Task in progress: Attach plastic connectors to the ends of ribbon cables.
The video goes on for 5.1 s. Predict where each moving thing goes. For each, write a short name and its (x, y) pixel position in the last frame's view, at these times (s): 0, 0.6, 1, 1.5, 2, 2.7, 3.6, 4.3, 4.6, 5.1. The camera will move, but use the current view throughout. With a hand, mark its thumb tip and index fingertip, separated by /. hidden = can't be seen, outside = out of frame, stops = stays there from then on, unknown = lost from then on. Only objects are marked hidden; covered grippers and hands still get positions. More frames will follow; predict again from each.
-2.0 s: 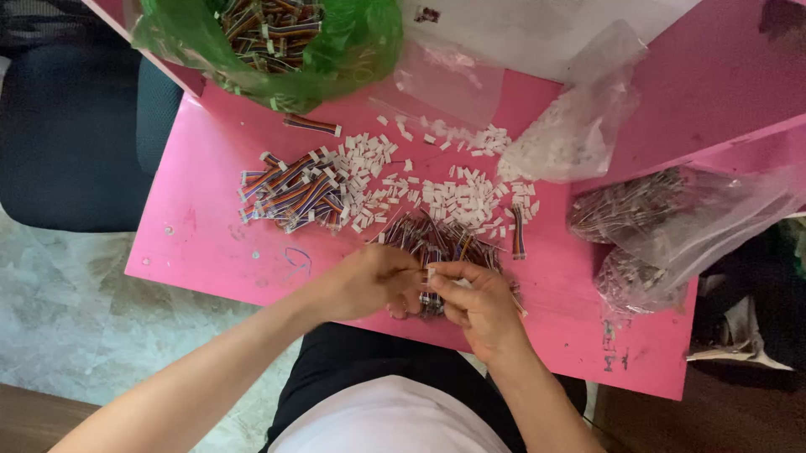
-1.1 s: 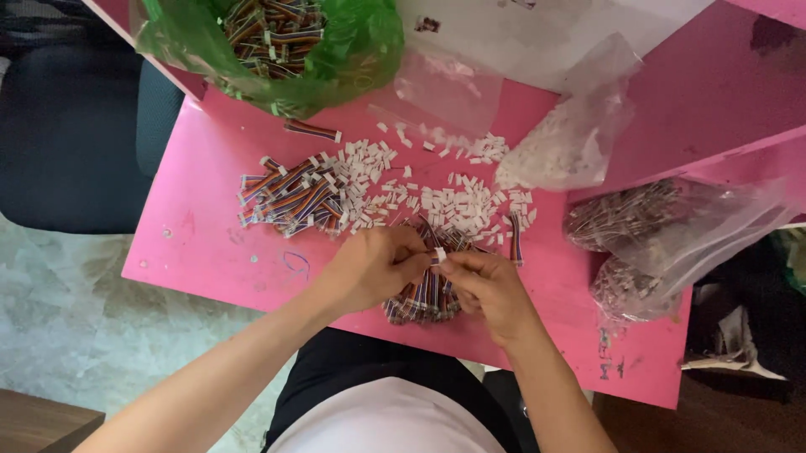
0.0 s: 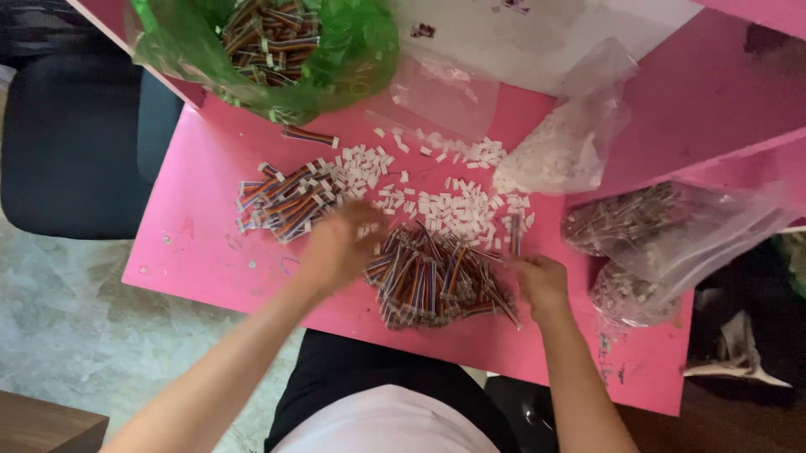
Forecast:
multicolored ribbon cable: (515, 238) (435, 262) (433, 304) (426, 278) (423, 303) (391, 302) (431, 282) (426, 275) (423, 276) (304, 187)
white plastic connector: hidden hidden hidden (450, 270) (452, 291) (450, 287) (449, 281) (440, 277) (435, 278) hidden
left hand: (379, 235)/(382, 224) (439, 239)/(454, 245) (456, 275)/(463, 290) (432, 278)/(442, 287) (434, 302)/(439, 317) (433, 291)/(437, 307) (426, 288)/(428, 297) (421, 281)/(419, 286) (416, 283)/(408, 286) (316, 191)/(319, 168)
right hand: (512, 259)/(514, 262) (441, 296)/(437, 294) (471, 255)/(455, 258) (468, 270)/(451, 256) (467, 290)/(445, 277) (465, 292)/(450, 276) (454, 287)/(449, 274) (447, 284)/(443, 275) (434, 289)/(432, 279) (507, 308)/(519, 306)

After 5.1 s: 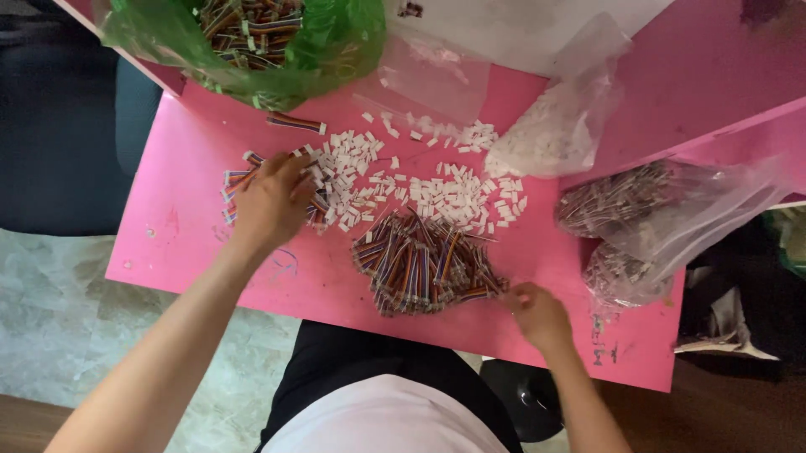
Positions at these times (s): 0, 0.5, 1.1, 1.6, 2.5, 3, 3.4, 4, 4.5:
multicolored ribbon cable: (484, 293) (483, 288) (433, 265) (428, 314) (436, 271) (420, 272) (429, 294) (433, 317) (398, 312)
white plastic connector: hidden hidden hidden hidden hidden hidden (448, 279) (453, 311) (451, 297)
left hand: (306, 181)/(308, 157) (450, 288)/(467, 278) (424, 232)/(444, 235) (447, 283)/(464, 290) (439, 279)/(445, 295) (426, 271)/(439, 283) (434, 296)/(439, 312) (438, 321)/(434, 338) (433, 307)/(430, 323)
right hand: (502, 297)/(513, 294) (513, 294)/(490, 298) (437, 294)/(424, 304) (467, 264)/(449, 264) (456, 255)/(443, 263) (478, 263)/(447, 246) (465, 267)/(437, 268) (458, 305)/(442, 295) (467, 296)/(454, 285)

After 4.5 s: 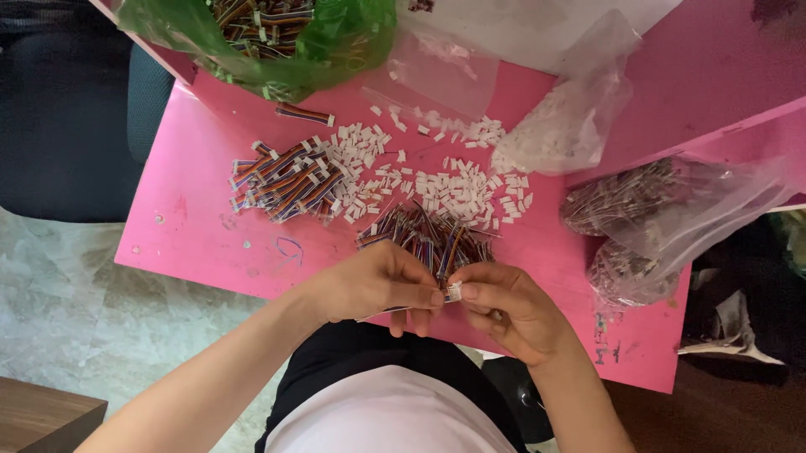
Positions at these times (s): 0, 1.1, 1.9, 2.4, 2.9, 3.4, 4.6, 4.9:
multicolored ribbon cable: (403, 306) (418, 281) (434, 275) (435, 279) (429, 276) (311, 166) hidden hidden
white plastic connector: (455, 292) (449, 275) (449, 275) (450, 278) (444, 277) hidden hidden hidden
left hand: (438, 301)/(435, 316) (428, 262)/(430, 282) (430, 283)/(430, 280) (429, 286)/(422, 291) (420, 285)/(414, 293) (322, 175)/(328, 174) (440, 256)/(454, 260) (438, 244)/(454, 253)
right hand: (471, 291)/(458, 280) (460, 279)/(452, 271) (458, 279)/(451, 271) (458, 281)/(453, 273) (449, 284)/(444, 274) (468, 259)/(467, 262) (437, 304)/(429, 312) (438, 304)/(428, 310)

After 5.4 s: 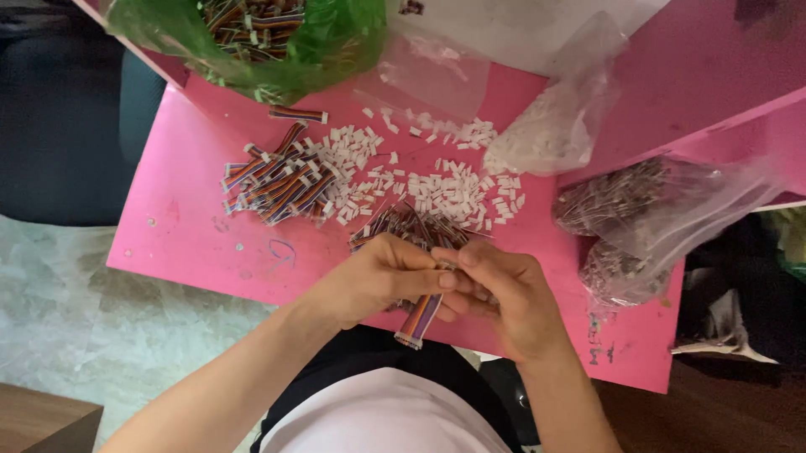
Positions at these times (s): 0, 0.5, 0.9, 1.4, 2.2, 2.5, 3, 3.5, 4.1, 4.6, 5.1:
multicolored ribbon cable: (423, 312) (445, 260) (411, 286) (402, 309) (386, 302) (399, 304) (421, 278) (423, 273) (424, 275) (419, 277) (317, 173)
white plastic connector: hidden hidden (456, 264) (447, 285) (441, 295) (439, 294) (438, 277) (439, 273) (439, 276) (434, 277) hidden
left hand: (446, 279)/(461, 287) (451, 267)/(455, 282) (433, 264)/(444, 276) (428, 292)/(439, 304) (421, 299)/(418, 313) (420, 300)/(417, 315) (422, 285)/(412, 296) (417, 282)/(415, 290) (412, 284)/(405, 293) (408, 284)/(404, 285) (345, 186)/(342, 153)
right hand: (473, 256)/(444, 255) (468, 248)/(458, 250) (467, 273)/(453, 245) (451, 283)/(432, 271) (460, 296)/(442, 283) (460, 295)/(442, 280) (441, 289)/(436, 275) (440, 284)/(436, 271) (443, 285)/(439, 273) (433, 287)/(430, 275) (441, 284)/(457, 286)

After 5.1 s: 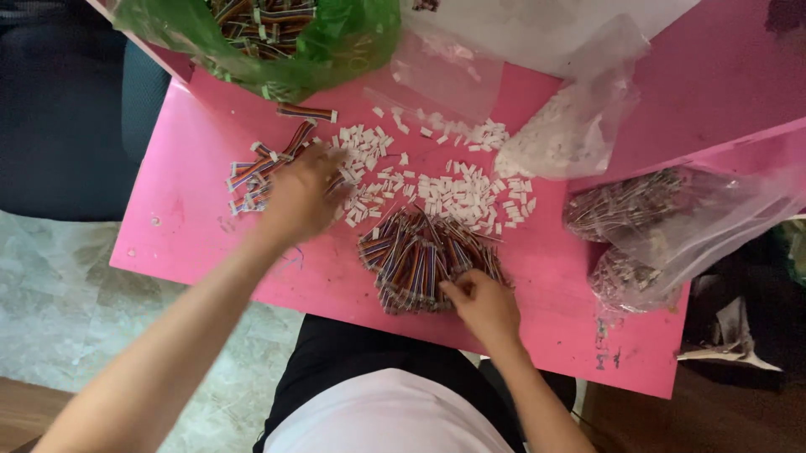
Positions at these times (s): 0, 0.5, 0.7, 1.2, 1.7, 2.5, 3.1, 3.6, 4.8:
multicolored ribbon cable: hidden (453, 254) (454, 235) (442, 270) (429, 263) (436, 306) (403, 294) (403, 293) (428, 263)
white plastic connector: hidden hidden hidden hidden (460, 265) (462, 306) (456, 284) (453, 282) (449, 265)
left hand: (349, 186)/(347, 153) (444, 274)/(450, 278) (446, 262)/(450, 257) (453, 248)/(465, 256) (440, 259)/(450, 272) (440, 313)/(451, 308) (433, 292)/(435, 302) (433, 291)/(434, 302) (431, 277)/(423, 284)
right hand: (445, 286)/(460, 288) (458, 283)/(457, 287) (459, 275)/(452, 277) (486, 262)/(464, 253) (474, 274)/(451, 236) (466, 298)/(442, 278) (472, 287)/(457, 275) (472, 285)/(457, 275) (454, 275)/(450, 265)

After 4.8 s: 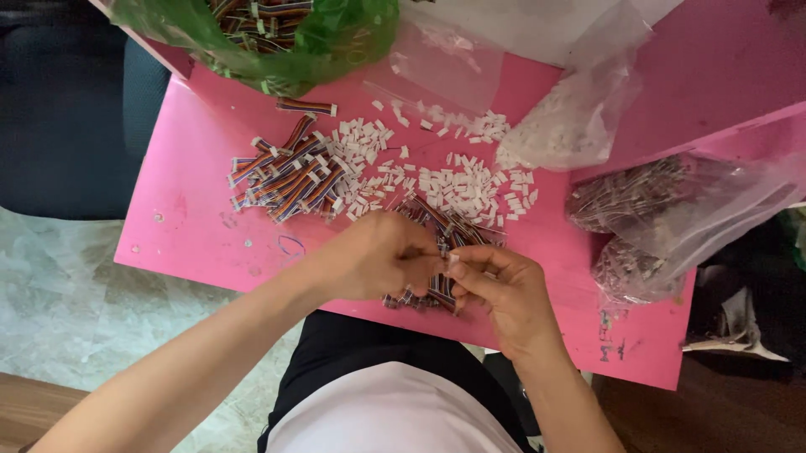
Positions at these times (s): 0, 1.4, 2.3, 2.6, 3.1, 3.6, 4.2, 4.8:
multicolored ribbon cable: hidden hidden (441, 261) (443, 238) (429, 294) (430, 289) (429, 284) (395, 293)
left hand: (435, 269)/(426, 276) (423, 258)/(414, 260) (436, 290)/(442, 293) (443, 266)/(456, 262) (453, 276)/(461, 287) (436, 288)/(445, 299) (435, 285)/(442, 300) (429, 286)/(432, 298)
right hand: (457, 268)/(453, 257) (450, 263)/(446, 251) (431, 298)/(429, 307) (437, 285)/(429, 284) (460, 244)/(445, 245) (464, 276)/(448, 250) (461, 280)/(447, 263) (471, 280)/(451, 272)

